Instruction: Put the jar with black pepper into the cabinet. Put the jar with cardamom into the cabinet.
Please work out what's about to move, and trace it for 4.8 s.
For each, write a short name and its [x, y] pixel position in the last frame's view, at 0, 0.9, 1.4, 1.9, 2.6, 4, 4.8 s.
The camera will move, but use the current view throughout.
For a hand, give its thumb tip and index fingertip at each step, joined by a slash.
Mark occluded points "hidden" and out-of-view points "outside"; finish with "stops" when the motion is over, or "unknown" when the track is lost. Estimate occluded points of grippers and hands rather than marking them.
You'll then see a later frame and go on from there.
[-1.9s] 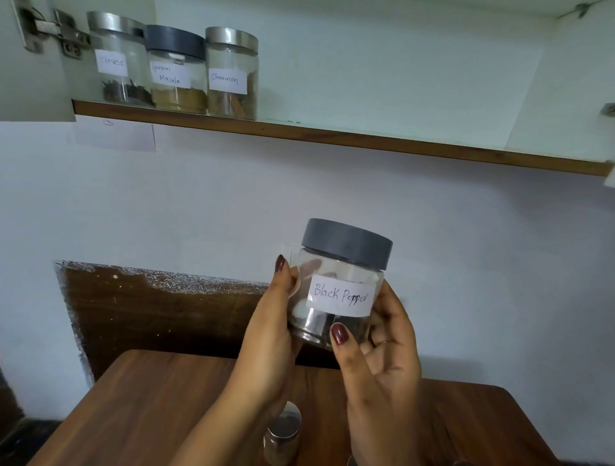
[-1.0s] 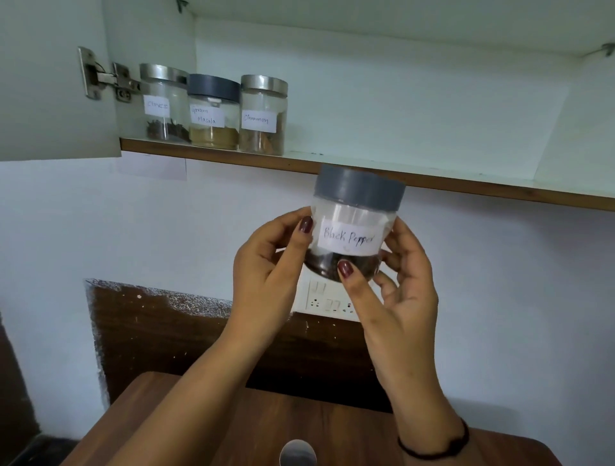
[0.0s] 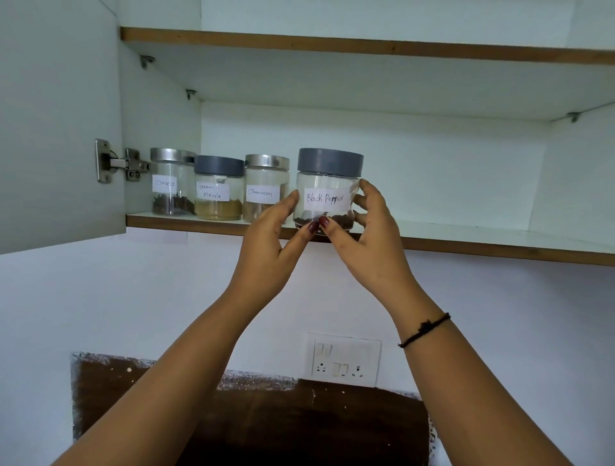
black pepper jar with grey lid: [328, 191] [315, 196] stops
left hand: [312, 221]/[296, 188] [304, 218]/[296, 195] [292, 215]/[290, 210] [292, 214]/[291, 206] [301, 250]/[308, 238] outside outside
right hand: [322, 218]/[355, 176] [315, 217]/[347, 192] [312, 216]/[342, 207] [311, 216]/[343, 208] [330, 258]/[329, 251] outside outside

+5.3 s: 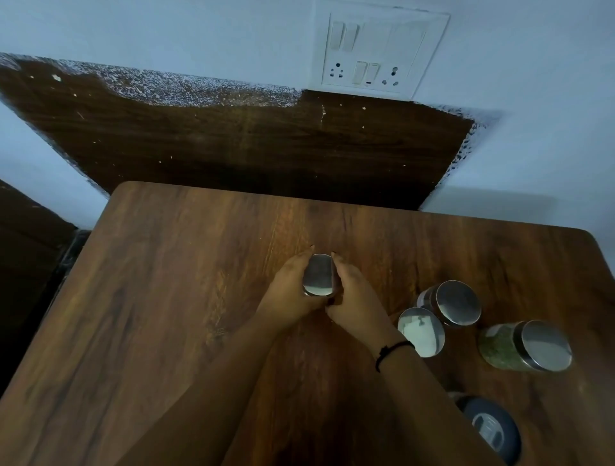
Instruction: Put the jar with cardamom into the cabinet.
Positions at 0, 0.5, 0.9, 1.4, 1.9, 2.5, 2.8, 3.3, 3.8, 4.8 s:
steel-lidded jar of brown spice labelled Cinnamon: [319, 279] [311, 261] [324, 222] [424, 223] hidden hidden hidden hidden hidden hidden
left hand: [335, 292]/[311, 249] [320, 272]/[301, 224] [310, 225]/[298, 154] [379, 95]/outside unknown
right hand: [324, 300]/[335, 251] [319, 283]/[337, 227] [306, 282]/[340, 184] [380, 355]/[476, 81] unknown

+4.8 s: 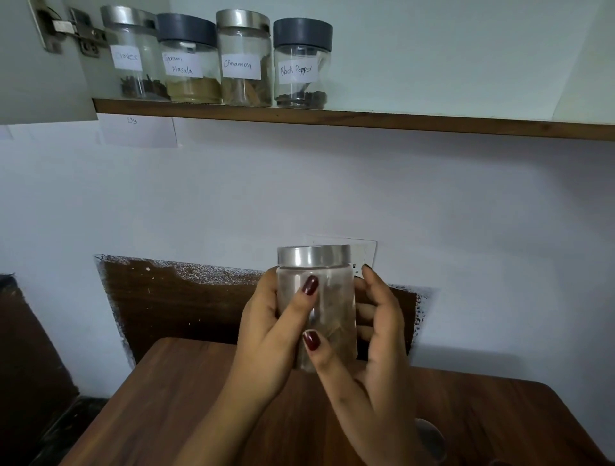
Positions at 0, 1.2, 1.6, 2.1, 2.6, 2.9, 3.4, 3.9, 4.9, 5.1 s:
steel-lidded jar of brown spice labelled Cinnamon: [317, 307] [321, 310] [325, 317] [327, 320] [335, 316] [333, 317] [333, 319] [338, 317] [359, 180] [360, 151]
left hand: [313, 286]/[318, 280] [281, 277]/[334, 282] [317, 278]/[327, 286] [325, 291]/[325, 290] [287, 278]/[340, 290] [297, 281]/[338, 287] [308, 287]/[331, 293] [305, 277]/[337, 286] [330, 194]/[325, 164] [334, 179]/[317, 142]
right hand: [308, 334]/[359, 264] [357, 321]/[340, 295] [346, 314]/[366, 275] [330, 323]/[361, 274] [358, 318]/[372, 279] [352, 312]/[367, 281] [342, 314]/[379, 274] [332, 316]/[367, 276] [343, 226]/[376, 179] [341, 197]/[379, 152]

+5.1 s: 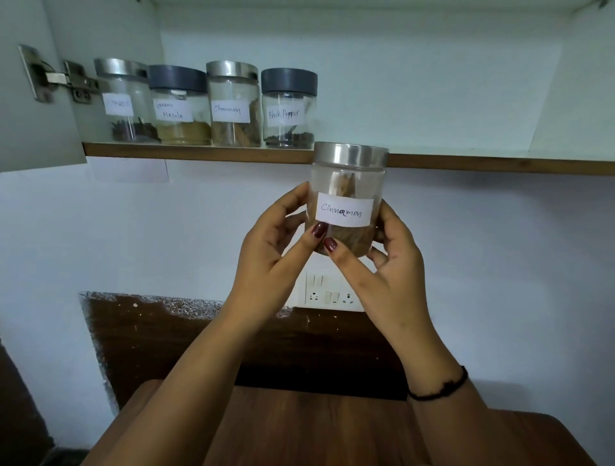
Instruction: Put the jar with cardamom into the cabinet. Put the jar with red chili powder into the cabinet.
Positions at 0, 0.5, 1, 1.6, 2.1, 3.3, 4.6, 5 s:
steel-lidded jar of brown spice labelled Cinnamon: [346, 200] [351, 113] [347, 103] [346, 106] [343, 108] [347, 132] stops
left hand: [322, 223]/[305, 185] [326, 148]/[314, 108] [326, 137]/[315, 106] [325, 141]/[317, 130] [324, 140]/[317, 132] [332, 240]/[348, 240] outside/[393, 465] outside
right hand: [330, 242]/[366, 193] [337, 155]/[383, 110] [334, 137]/[375, 97] [335, 135]/[373, 101] [336, 132]/[376, 117] [372, 257]/[366, 260] outside/[413, 458] outside

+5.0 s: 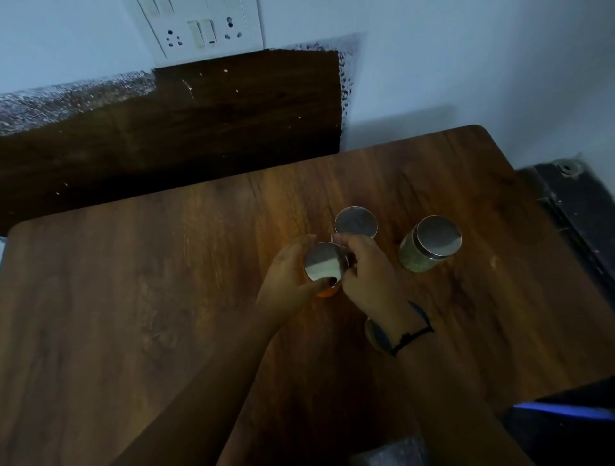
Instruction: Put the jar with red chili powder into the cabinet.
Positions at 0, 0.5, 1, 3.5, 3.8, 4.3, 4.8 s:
red chili powder jar with steel lid: [326, 269] [323, 268] [303, 259] hidden hidden hidden hidden
left hand: [331, 278]/[313, 236] [332, 285]/[317, 246] [316, 272]/[294, 227] unknown
right hand: [343, 262]/[337, 231] [343, 267]/[335, 238] [328, 266]/[326, 219] outside/[252, 365] unknown

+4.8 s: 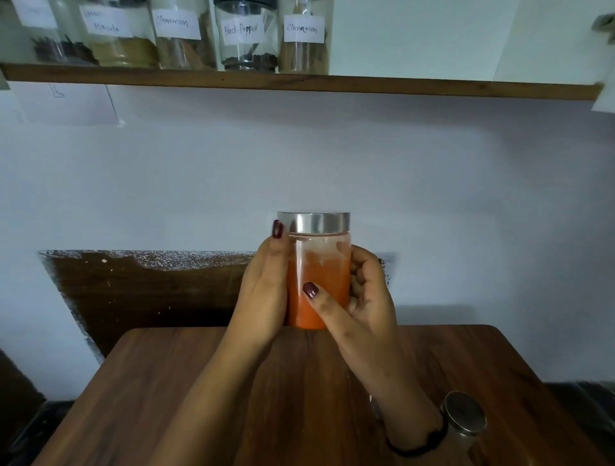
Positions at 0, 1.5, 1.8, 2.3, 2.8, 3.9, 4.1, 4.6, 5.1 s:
red chili powder jar with steel lid: [316, 271] [317, 261] [311, 266] [321, 263] [325, 251] [374, 132] [375, 104] [372, 62] [376, 12]
left hand: [277, 217]/[322, 243] [273, 219]/[318, 234] [265, 229]/[316, 246] [290, 232]/[326, 238] [288, 216]/[337, 224] [350, 152]/[334, 111] [350, 122]/[331, 86] [346, 79]/[327, 43] [350, 28]/outside
right hand: [308, 290]/[334, 242] [319, 273]/[338, 235] [319, 270]/[323, 242] [338, 269]/[343, 233] [306, 295]/[350, 222] [347, 179]/[412, 106] [348, 151]/[417, 73] [346, 110]/[416, 35] [349, 58]/outside

